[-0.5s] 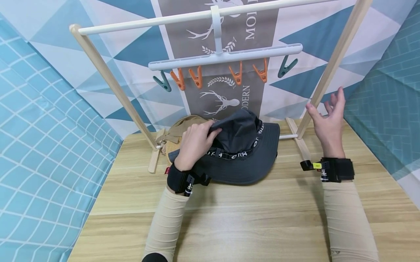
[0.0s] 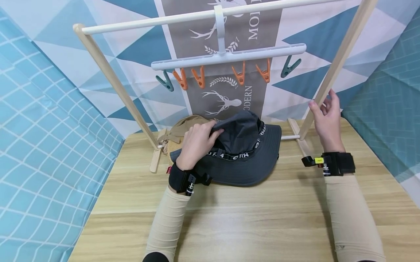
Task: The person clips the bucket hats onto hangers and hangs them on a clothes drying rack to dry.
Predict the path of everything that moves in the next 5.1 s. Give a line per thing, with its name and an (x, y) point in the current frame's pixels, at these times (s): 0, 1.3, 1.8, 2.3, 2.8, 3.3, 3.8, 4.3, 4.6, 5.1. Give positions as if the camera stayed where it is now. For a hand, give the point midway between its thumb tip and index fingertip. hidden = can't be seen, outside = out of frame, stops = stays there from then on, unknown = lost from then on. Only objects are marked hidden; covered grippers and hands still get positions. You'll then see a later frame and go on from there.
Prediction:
wooden drying rack: (226, 11) (231, 13) (237, 15) stops
pale blue clip hanger: (224, 57) (224, 57) (224, 57) (224, 57) (224, 57) (217, 66) (231, 64) (245, 63) (247, 63) (243, 62)
right hand: (320, 93) (321, 98) (326, 104) (356, 93) (317, 55) (291, 55) (308, 54) (326, 57) (328, 59) (322, 79)

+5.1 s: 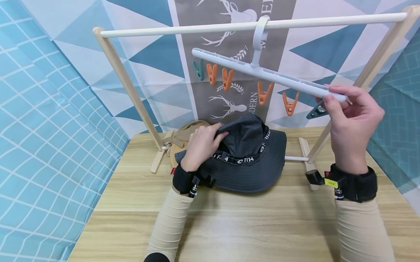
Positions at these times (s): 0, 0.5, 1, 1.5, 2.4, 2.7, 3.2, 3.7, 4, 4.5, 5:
dark gray bucket hat: (242, 154) (242, 155) (242, 155) (242, 155) (243, 154) (244, 155) (250, 160) (256, 165) (259, 167) (266, 167) (266, 165)
pale blue clip hanger: (256, 71) (251, 70) (260, 73) (257, 72) (256, 73) (252, 73) (251, 75) (248, 74) (244, 74) (239, 72) (237, 71)
left hand: (222, 134) (222, 135) (222, 134) (222, 134) (222, 134) (224, 135) (229, 140) (235, 142) (240, 142) (248, 140) (249, 139)
right hand: (328, 89) (308, 105) (331, 107) (332, 105) (321, 116) (313, 118) (301, 113) (292, 115) (289, 112) (293, 103) (291, 105)

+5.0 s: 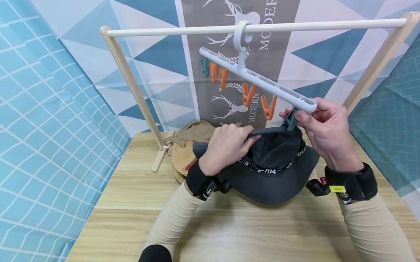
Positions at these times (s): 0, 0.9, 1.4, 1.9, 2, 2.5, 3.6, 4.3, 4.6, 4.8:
pale blue clip hanger: (241, 71) (231, 72) stops
left hand: (251, 139) (251, 135) (248, 137) (249, 137) (252, 135) (264, 128) (262, 129) (259, 132) (260, 130) (262, 128)
right hand: (293, 106) (291, 107) (291, 120) (289, 125) (289, 124) (284, 122) (283, 115) (281, 109) stops

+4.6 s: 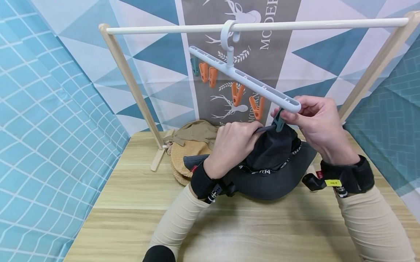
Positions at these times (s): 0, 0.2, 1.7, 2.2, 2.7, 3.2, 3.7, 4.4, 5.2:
dark gray bucket hat: (268, 164) (267, 164) (263, 159) (263, 160) (266, 160) (270, 160) (279, 151) (280, 139) (273, 133)
pale blue clip hanger: (231, 71) (231, 71) (225, 69) (223, 69) (221, 69) (222, 70) (219, 71) (209, 71) (195, 73)
left hand: (261, 130) (262, 128) (244, 135) (229, 142) (230, 153) (238, 171) (255, 163) (265, 163) (263, 161)
right hand: (280, 109) (279, 110) (287, 106) (285, 106) (283, 104) (285, 100) (292, 82) (283, 66) (264, 62)

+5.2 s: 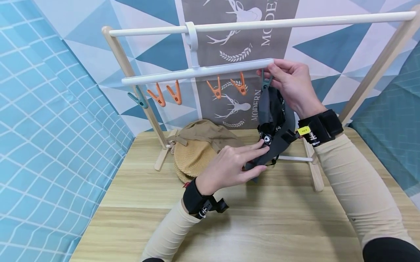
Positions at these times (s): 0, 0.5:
pale blue clip hanger: (196, 72) (209, 71)
right hand: (265, 60) (282, 58)

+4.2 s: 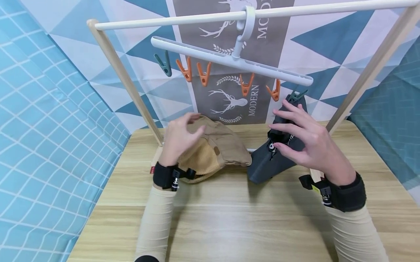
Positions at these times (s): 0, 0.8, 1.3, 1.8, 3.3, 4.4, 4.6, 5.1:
tan bucket hat with bow: (210, 145) (209, 144) (208, 144) (207, 144) (202, 139) (215, 142) (219, 143) (228, 148)
left hand: (199, 120) (173, 126) (175, 132) (175, 129) (166, 113) (192, 125) (197, 127) (209, 130)
right hand: (271, 135) (265, 137) (264, 151) (264, 149) (264, 144) (248, 147) (247, 145) (254, 150)

